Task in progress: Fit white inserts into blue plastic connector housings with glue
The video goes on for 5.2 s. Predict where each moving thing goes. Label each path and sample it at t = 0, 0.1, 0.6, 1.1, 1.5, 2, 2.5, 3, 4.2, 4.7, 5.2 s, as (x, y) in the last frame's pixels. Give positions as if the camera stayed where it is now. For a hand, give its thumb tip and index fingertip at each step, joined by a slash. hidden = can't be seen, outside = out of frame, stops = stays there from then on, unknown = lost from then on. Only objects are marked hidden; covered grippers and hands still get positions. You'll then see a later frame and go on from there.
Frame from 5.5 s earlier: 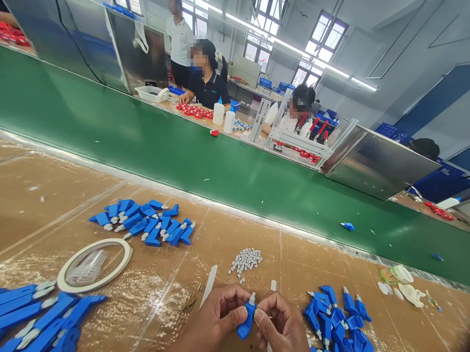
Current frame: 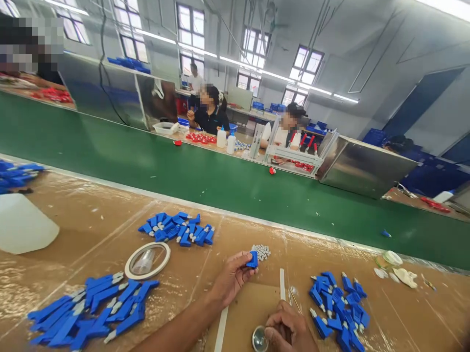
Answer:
blue connector housing: (252, 259) (252, 262) (255, 269) (263, 285) (263, 287) (263, 288) (262, 288) (261, 287) (260, 290) stops
thin wooden glue stick: hidden (264, 336) (264, 334) (281, 290) (276, 281) (275, 281) (275, 283) (271, 324) (296, 301) hidden hidden
left hand: (254, 257)/(252, 259) (255, 259)/(253, 259) (258, 261)/(258, 264) (266, 274)/(261, 286) (268, 276)/(266, 290) (267, 277)/(265, 290) (266, 279)/(265, 290) (264, 277)/(263, 288) (263, 280)/(258, 285) (265, 276)/(261, 286) (267, 279)/(266, 290)

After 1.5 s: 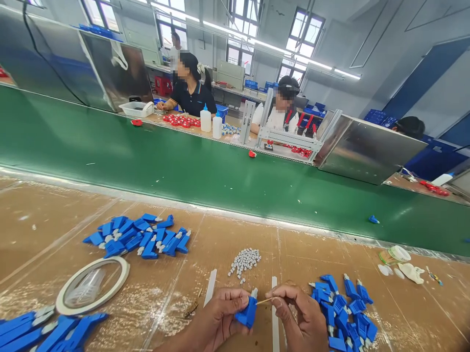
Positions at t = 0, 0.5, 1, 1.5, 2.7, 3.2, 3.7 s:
thin wooden glue stick: (265, 300) (264, 298) (264, 301) outside (290, 327) hidden hidden
left hand: (254, 297)/(251, 313) (253, 296)/(251, 312) (252, 299)/(251, 312) (249, 298)/(249, 310) (248, 299)/(243, 304) (250, 295)/(247, 305) (253, 299)/(253, 309)
right hand: (275, 298)/(269, 301) (272, 295)/(266, 300) (270, 299)/(264, 305) (271, 351)/outside (266, 264)/(266, 267) (263, 303)/(261, 305) (261, 311)/(258, 316)

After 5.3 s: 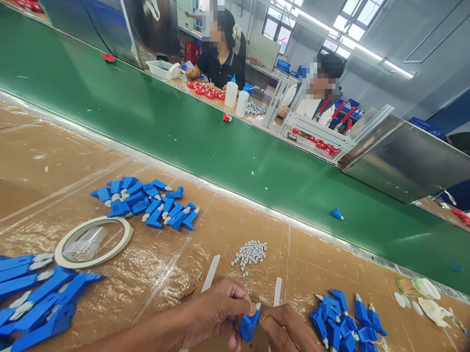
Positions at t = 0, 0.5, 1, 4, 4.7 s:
blue connector housing: (337, 213) (337, 213) (337, 213) (279, 203) hidden
left hand: (260, 310)/(248, 323) (259, 314)/(247, 324) (262, 318)/(247, 328) (234, 240)/(242, 240) (245, 328)/(245, 312)

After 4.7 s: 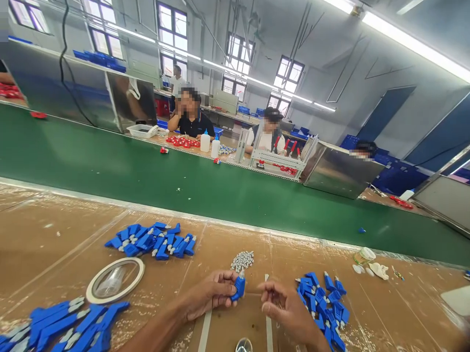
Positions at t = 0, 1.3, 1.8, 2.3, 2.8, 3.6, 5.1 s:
blue connector housing: (239, 287) (236, 284) (241, 292) (242, 290) (241, 289) (240, 291) (237, 298)
thin wooden glue stick: hidden (247, 347) (258, 322) (258, 293) (256, 294) (254, 297) (248, 342)
left hand: (242, 292)/(241, 289) (240, 283)/(239, 284) (245, 290)/(241, 298) stops
right hand: (256, 308)/(252, 293) (245, 335)/outside (267, 307)/(263, 318) (267, 289)/(261, 293) (263, 292)/(257, 296) (262, 296)/(255, 299) (255, 332)/(250, 343)

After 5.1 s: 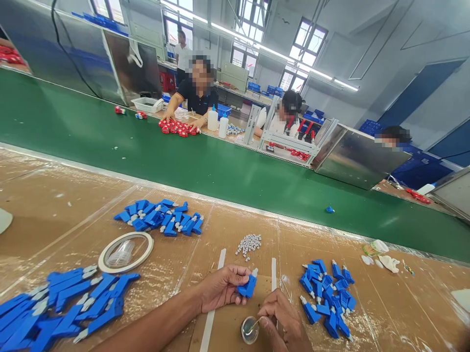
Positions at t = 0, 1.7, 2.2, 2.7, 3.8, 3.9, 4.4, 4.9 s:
blue connector housing: (248, 286) hidden hidden (258, 290) (249, 284) (249, 282) stops
blue connector housing: (330, 209) (314, 209) (311, 244) stops
small white insert: hidden hidden hidden hidden (270, 268) (269, 266) (262, 270) (259, 274)
right hand: (264, 315)/(258, 324) (310, 209)/(312, 206) (306, 246)/(306, 241) (256, 263)/(249, 267) (270, 264)/(269, 266) (269, 265)/(267, 267) (264, 270)/(261, 271) (260, 275)/(256, 277)

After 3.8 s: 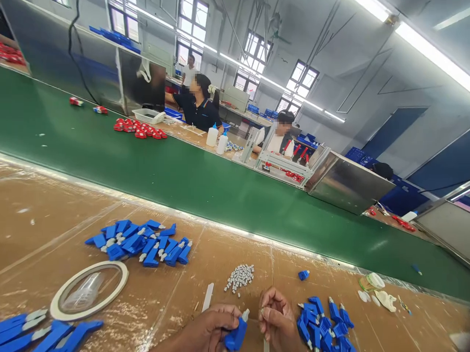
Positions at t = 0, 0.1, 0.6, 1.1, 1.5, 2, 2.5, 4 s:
blue connector housing: (236, 334) (236, 332) (236, 326) (237, 326) (237, 325) (237, 333) (237, 331) (239, 329)
small white insert: (261, 311) (261, 309) (253, 314) (248, 319) (250, 323) stops
left hand: (239, 325)/(236, 327) (238, 320)/(235, 324) (240, 310)/(238, 321) (241, 309)/(237, 328) (242, 309)/(236, 327) (244, 313)/(234, 335) (245, 314)/(234, 336) (244, 307)/(239, 327)
right hand: (263, 307)/(261, 308) (262, 308)/(258, 308) (255, 315)/(251, 315) (250, 321)/(245, 322) (252, 324)/(249, 327) (251, 330)/(245, 333) (252, 328)/(244, 329) (252, 328)/(248, 327)

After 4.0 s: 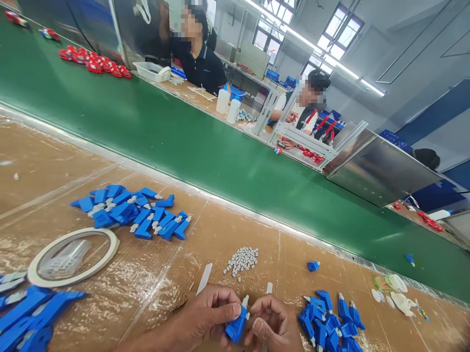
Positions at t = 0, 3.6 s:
left hand: (245, 305)/(237, 321) (259, 307)/(247, 309)

